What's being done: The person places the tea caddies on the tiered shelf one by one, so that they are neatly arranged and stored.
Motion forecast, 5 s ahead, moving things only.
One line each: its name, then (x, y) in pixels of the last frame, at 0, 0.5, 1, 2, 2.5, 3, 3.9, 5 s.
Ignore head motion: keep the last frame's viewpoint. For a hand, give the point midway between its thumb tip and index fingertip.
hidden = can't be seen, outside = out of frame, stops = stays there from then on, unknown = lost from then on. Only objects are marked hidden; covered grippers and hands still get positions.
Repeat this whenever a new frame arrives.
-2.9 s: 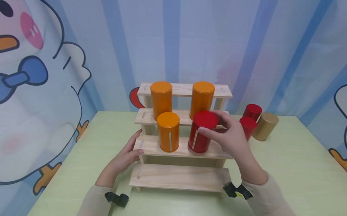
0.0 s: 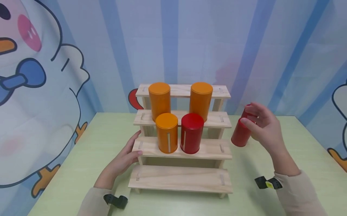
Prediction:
red tea caddy: (241, 133) (241, 133) (241, 133) (242, 131) (243, 131) (243, 132) (253, 132) (243, 163)
right hand: (240, 110) (242, 114) (245, 117) (242, 119) (241, 121) (241, 121) (249, 121) (238, 146)

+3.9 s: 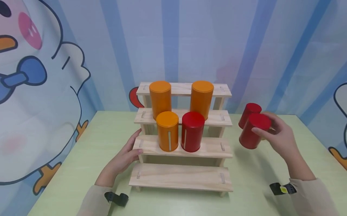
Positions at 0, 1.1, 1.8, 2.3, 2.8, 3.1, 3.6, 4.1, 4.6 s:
red tea caddy: (254, 131) (244, 161) (203, 168) (178, 164) (164, 163) (160, 164) stops
right hand: (250, 120) (239, 145) (199, 153) (177, 150) (162, 151) (159, 151) (158, 150) (161, 151) (185, 143)

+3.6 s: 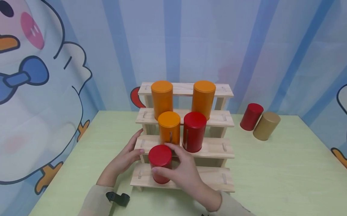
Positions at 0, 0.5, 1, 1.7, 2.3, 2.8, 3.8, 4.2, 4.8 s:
right hand: (159, 150) (163, 151) (187, 144) (239, 122) (262, 108) (262, 105) (262, 115) unknown

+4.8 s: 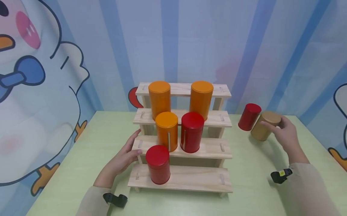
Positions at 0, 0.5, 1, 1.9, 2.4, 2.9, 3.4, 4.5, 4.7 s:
gold tea caddy: (265, 126) (269, 128) (269, 139) (228, 155) (200, 161) (187, 165) (184, 165) stops
right hand: (260, 116) (264, 118) (263, 127) (224, 143) (195, 150) (182, 154) (179, 154) (179, 155) (183, 153)

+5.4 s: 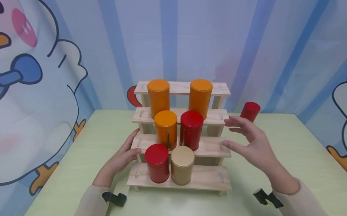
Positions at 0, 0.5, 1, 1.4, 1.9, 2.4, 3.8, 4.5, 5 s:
red tea caddy: (249, 112) (249, 112) (249, 112) (249, 112) (249, 112) (247, 115) (257, 113) (260, 137) (243, 151)
right hand: (221, 128) (241, 109) (247, 100) (247, 98) (246, 101) (247, 106) (256, 104) (258, 122) (242, 137)

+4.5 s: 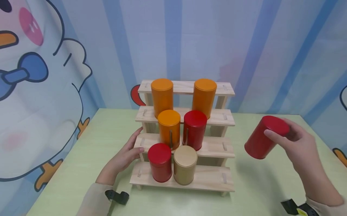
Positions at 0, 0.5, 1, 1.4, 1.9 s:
red tea caddy: (266, 137) (248, 152) (228, 163) (216, 164) (212, 165)
right hand: (263, 123) (246, 138) (225, 146) (212, 148) (209, 150)

